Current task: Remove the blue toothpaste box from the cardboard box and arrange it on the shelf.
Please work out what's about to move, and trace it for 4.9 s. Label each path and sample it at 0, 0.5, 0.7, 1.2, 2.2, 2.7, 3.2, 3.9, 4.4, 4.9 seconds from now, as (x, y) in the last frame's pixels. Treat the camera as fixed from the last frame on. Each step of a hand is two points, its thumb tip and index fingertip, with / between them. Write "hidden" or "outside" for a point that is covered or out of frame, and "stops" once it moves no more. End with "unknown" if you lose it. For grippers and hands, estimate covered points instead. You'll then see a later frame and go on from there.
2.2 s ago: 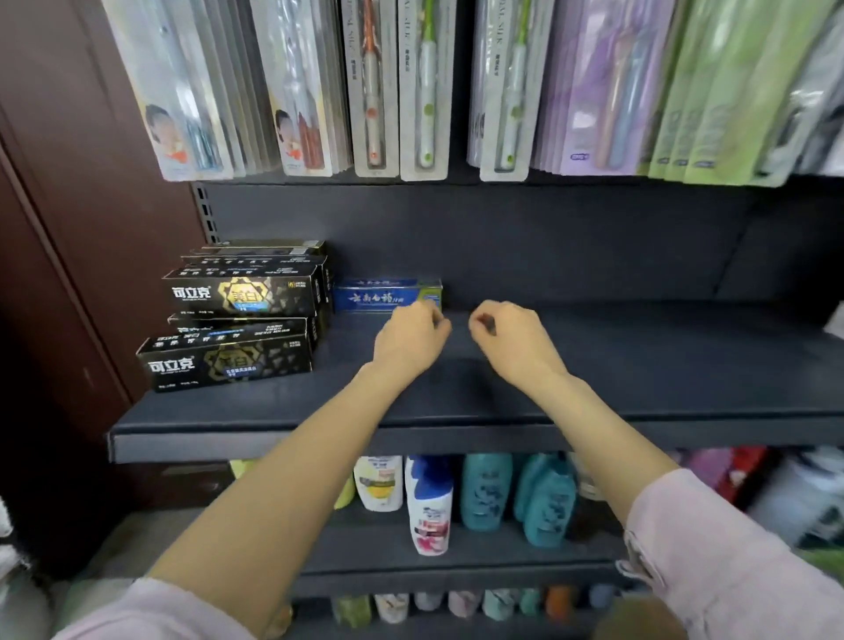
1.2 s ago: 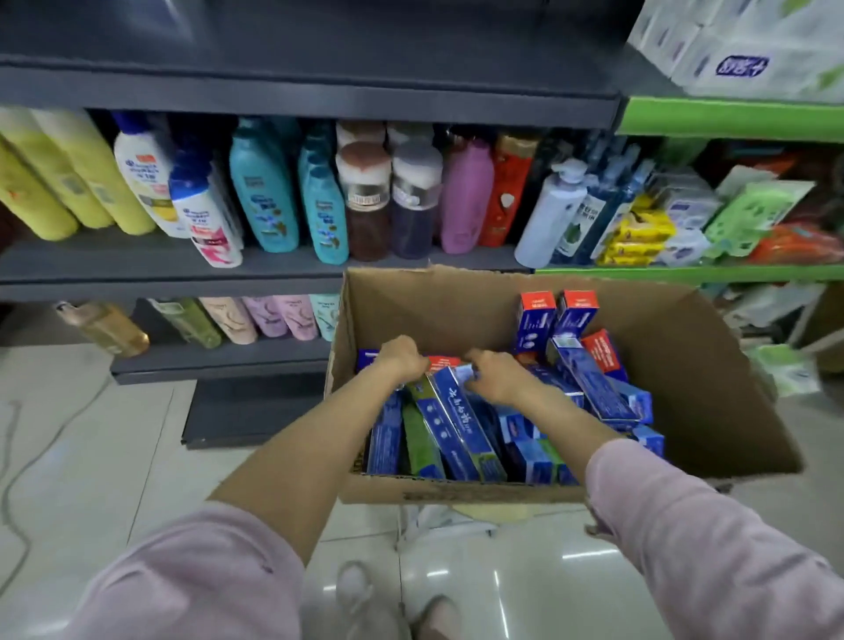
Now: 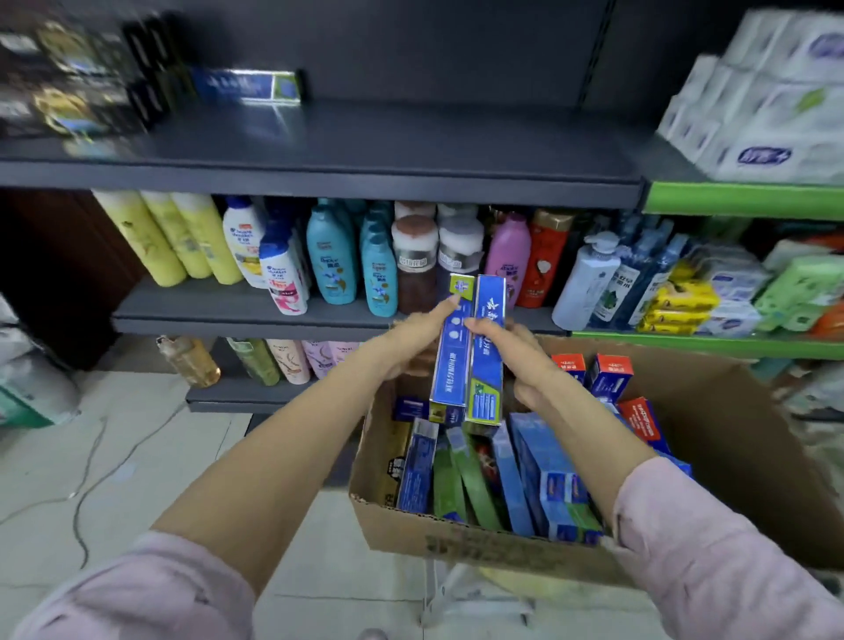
blue Yunnan Baiyao toothpaste box: (452, 350) (295, 199) (209, 140) (146, 28) (229, 37) (246, 51) (253, 49) (240, 45) (224, 40) (224, 40)
blue Yunnan Baiyao toothpaste box: (487, 351) (356, 216) (294, 162) (230, 85) (247, 84) stops
left hand: (461, 299)/(463, 330) (310, 151)/(286, 167) (239, 104)/(209, 104) (175, 45)/outside (231, 46)/(228, 6) (243, 54)/(244, 19) (238, 40)/(248, 13) (231, 40)/(237, 26) (267, 95)/(271, 102) (421, 311)/(423, 318)
right hand: (463, 323)/(470, 326) (349, 176)/(338, 188) (289, 120)/(272, 144) (229, 87)/(235, 58) (259, 42)/(292, 4) (252, 37)/(262, 19) (284, 41)/(300, 10) (264, 47)/(265, 23) (288, 96)/(282, 94) (455, 321)/(452, 322)

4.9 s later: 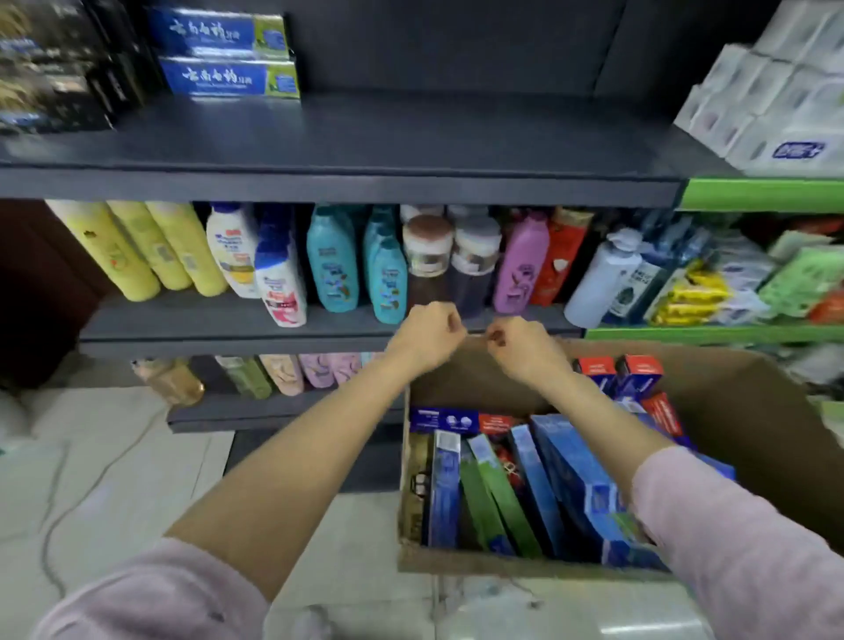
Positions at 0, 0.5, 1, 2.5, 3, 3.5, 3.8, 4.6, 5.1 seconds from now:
blue Yunnan Baiyao toothpaste box: (444, 490) (453, 507) (470, 461) (111, 20) outside (216, 10) (236, 18) (236, 20) (269, 15)
green Crest toothpaste box: (504, 495) (512, 498) (510, 454) (278, 18) (354, 23) (361, 64) (361, 62) (358, 57) (359, 18)
left hand: (458, 334)/(460, 341) (470, 446)/(452, 444) (481, 423)/(445, 417) (194, 54)/outside (246, 31)/outside (262, 41)/outside (277, 49)/outside (273, 42)/outside (304, 34)/outside
right hand: (494, 342)/(487, 343) (489, 466)/(494, 455) (488, 409)/(499, 414) (296, 43)/outside (365, 45)/(330, 23) (344, 89)/(348, 64) (327, 98)/(349, 63) (336, 86)/(315, 45) outside

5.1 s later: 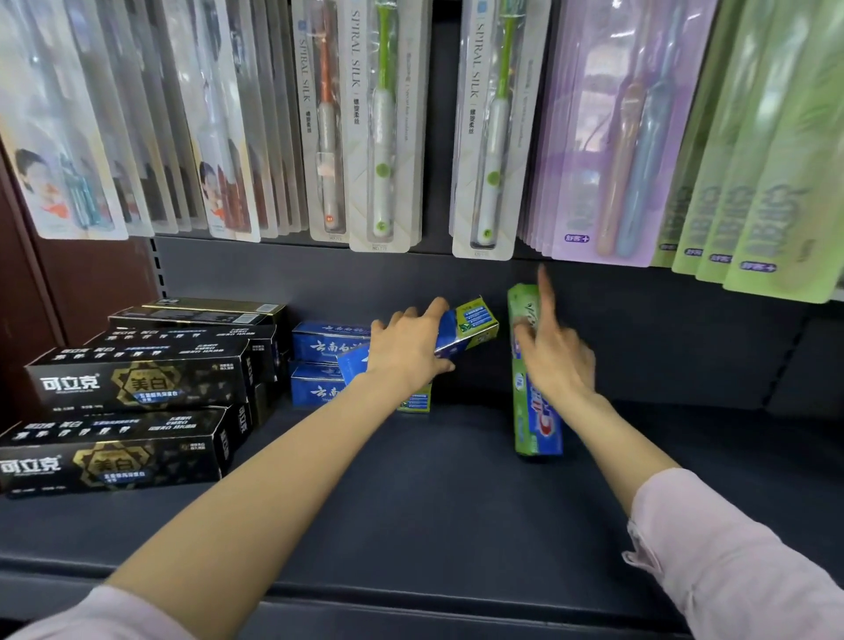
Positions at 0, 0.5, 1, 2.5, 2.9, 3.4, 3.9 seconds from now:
blue Yunnan Baiyao toothpaste box: (418, 343) (451, 361) (424, 353) (366, 360) (360, 359) (369, 363) (369, 363)
green Crest toothpaste box: (534, 371) (535, 398) (524, 389) stops
left hand: (454, 362)/(440, 307) (484, 385)/(478, 327) (456, 375)/(451, 319) (353, 354)/(369, 332) (384, 376)/(389, 351) (563, 589)/(567, 597) outside
right hand: (521, 317)/(547, 263) (541, 393)/(557, 363) (501, 388)/(487, 366) (420, 370)/(413, 334) (432, 385)/(429, 355) (630, 627)/(602, 610) outside

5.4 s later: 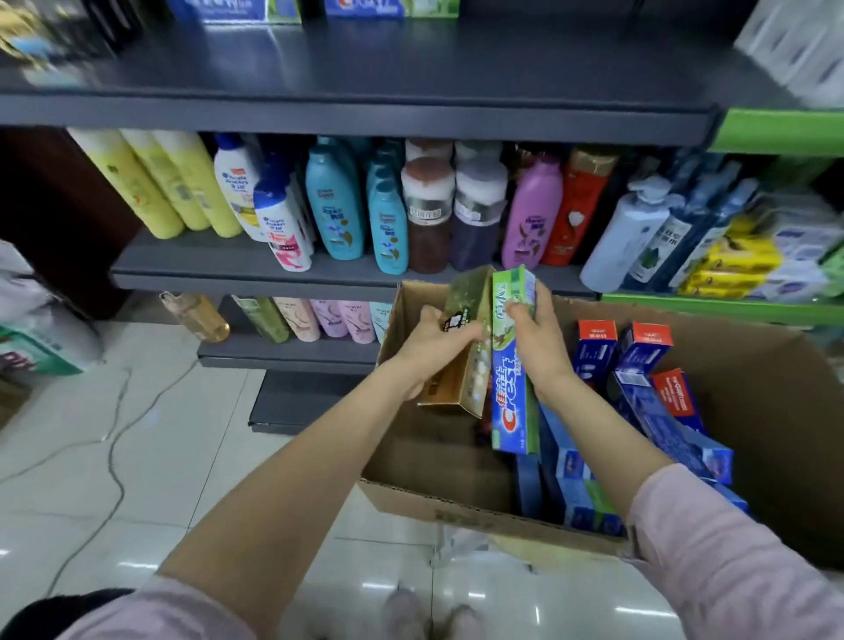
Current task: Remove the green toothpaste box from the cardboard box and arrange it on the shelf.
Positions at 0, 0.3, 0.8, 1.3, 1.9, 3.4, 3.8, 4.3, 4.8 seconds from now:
green Crest toothpaste box: (513, 360) (444, 277) (158, 86) (50, 10) (52, 19) outside (373, 2) stops
gold toothpaste box: (460, 343) (376, 221) outside outside outside outside stops
left hand: (487, 329)/(457, 322) (424, 216)/(372, 190) outside outside outside outside outside outside (413, 164)/(417, 170)
right hand: (505, 302)/(514, 279) (428, 199)/(438, 177) outside outside outside outside outside outside (445, 179)/(441, 174)

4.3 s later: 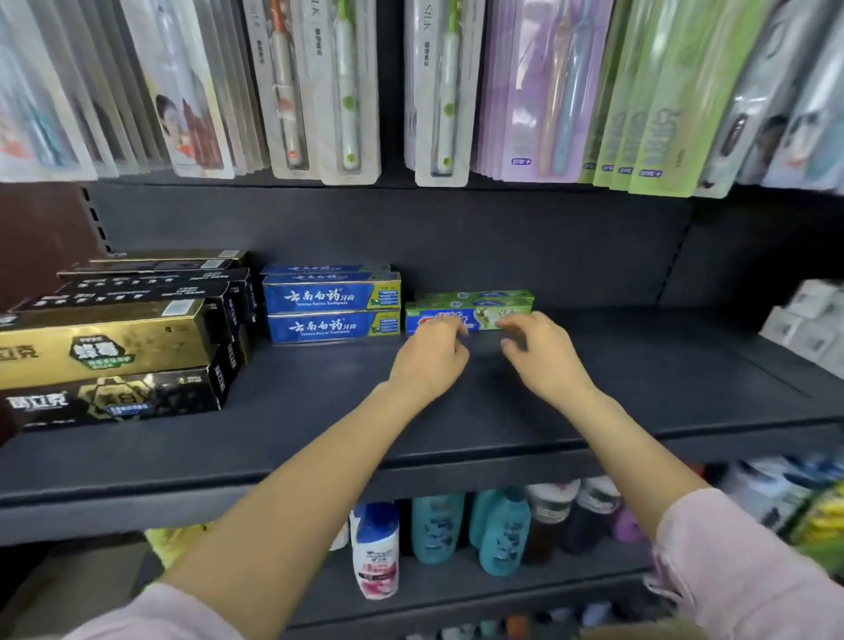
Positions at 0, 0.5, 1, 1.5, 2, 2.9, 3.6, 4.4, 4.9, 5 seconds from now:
red and blue Zhonghua toothpaste box: outside outside outside outside outside outside (433, 330) (413, 292) (401, 271) (397, 267)
light blue Crest toothpaste box: outside outside outside outside outside outside (458, 394) (445, 314) (458, 301) (459, 292)
left hand: (456, 343)/(463, 331) (652, 545)/(651, 548) outside outside outside outside (445, 374)/(414, 327) (433, 312)/(408, 291) (414, 296)/(381, 265) (409, 291)/(377, 253)
right hand: (509, 338)/(497, 319) (687, 555)/(662, 538) outside outside outside (811, 541)/(811, 480) (468, 363)/(485, 294) (445, 299)/(450, 287) (451, 274)/(456, 290) (455, 265)/(468, 278)

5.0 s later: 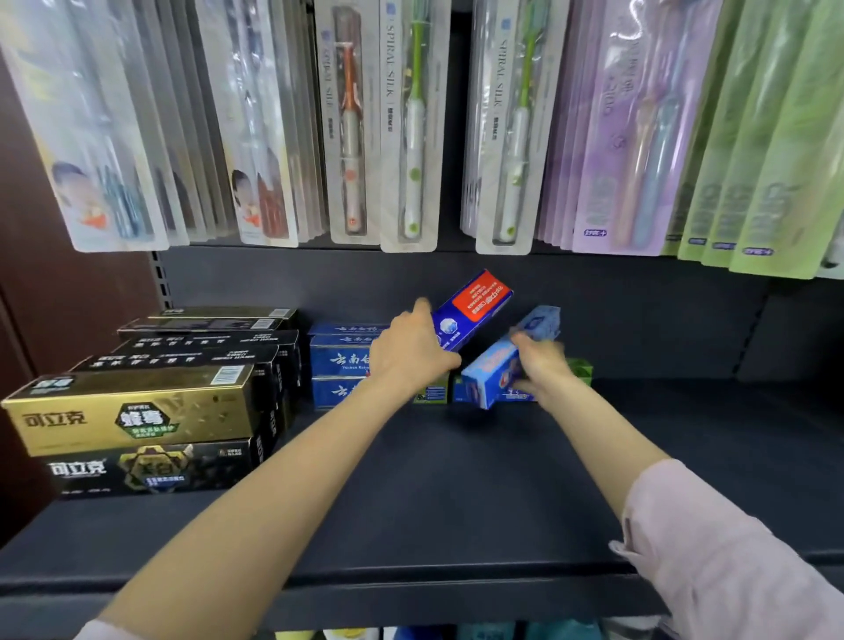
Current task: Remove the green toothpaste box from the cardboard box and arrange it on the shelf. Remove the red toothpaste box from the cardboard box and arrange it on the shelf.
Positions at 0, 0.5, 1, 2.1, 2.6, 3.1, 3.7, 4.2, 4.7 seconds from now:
red and blue Zhonghua toothpaste box: (448, 330) (454, 337) (443, 357) (503, 377) (660, 368) (652, 369) (645, 368) stops
left hand: (460, 357)/(427, 315) (452, 360)/(437, 312) (461, 372)/(422, 335) (445, 381)/(433, 315) (608, 389)/(586, 339) (557, 376)/(562, 329) (568, 383)/(560, 361) (761, 513)/(736, 517) outside
right hand: (507, 328)/(519, 340) (496, 351)/(486, 347) (463, 336)/(449, 334) (483, 368)/(456, 356) (634, 368)/(605, 342) (642, 374)/(617, 344) (608, 391)/(599, 363) (810, 545)/(774, 526) outside

